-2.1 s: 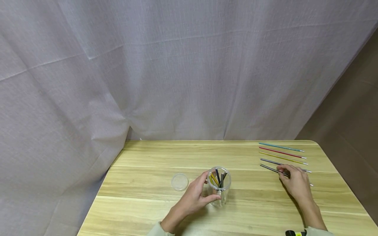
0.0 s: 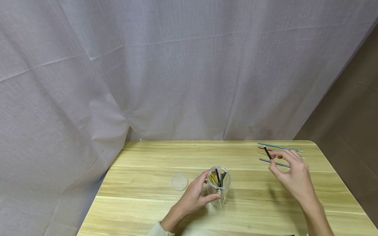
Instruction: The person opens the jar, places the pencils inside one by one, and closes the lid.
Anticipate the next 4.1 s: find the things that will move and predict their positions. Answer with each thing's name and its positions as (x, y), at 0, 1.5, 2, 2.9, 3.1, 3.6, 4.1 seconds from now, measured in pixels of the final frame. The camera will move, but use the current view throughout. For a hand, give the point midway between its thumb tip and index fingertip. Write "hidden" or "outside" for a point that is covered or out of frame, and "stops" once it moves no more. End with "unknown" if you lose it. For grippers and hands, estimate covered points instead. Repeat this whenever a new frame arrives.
black pencil: (272, 162) (249, 159) (240, 160) (228, 165) (224, 166) (221, 172) (220, 178)
right hand: (277, 157) (255, 160) (246, 160) (233, 163) (230, 166) (227, 172) (226, 170)

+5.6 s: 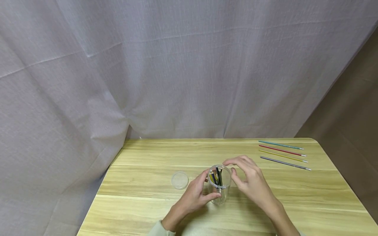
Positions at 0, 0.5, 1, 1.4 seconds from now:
right hand: (235, 166) (256, 157) (271, 153) (281, 152)

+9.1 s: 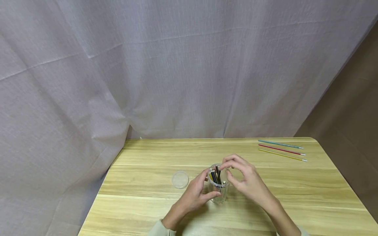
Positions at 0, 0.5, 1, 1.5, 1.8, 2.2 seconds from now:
dark blue striped pencil: (223, 187) (220, 185) (215, 179) hidden hidden hidden
right hand: (230, 171) (232, 176) (230, 172) (236, 166) (249, 155) (268, 149)

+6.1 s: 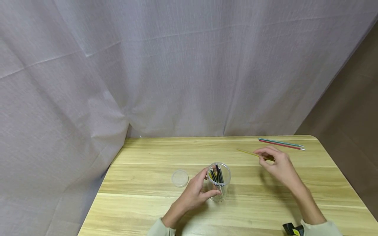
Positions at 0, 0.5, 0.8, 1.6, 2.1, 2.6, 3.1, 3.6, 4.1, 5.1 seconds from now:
yellow pencil: (259, 155) (253, 157) (252, 158) (238, 158) (228, 158) (221, 162) (220, 167) (221, 176) (222, 176) (224, 174)
right hand: (262, 155) (257, 156) (255, 158) (244, 161) (234, 161) (227, 164) (225, 168) (225, 169) (225, 169) (233, 164)

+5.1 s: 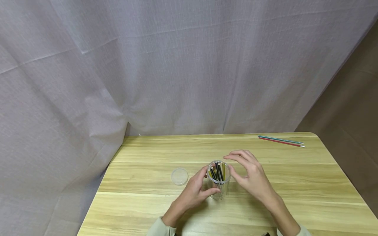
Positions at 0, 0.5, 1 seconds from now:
right hand: (232, 162) (246, 154) (261, 145)

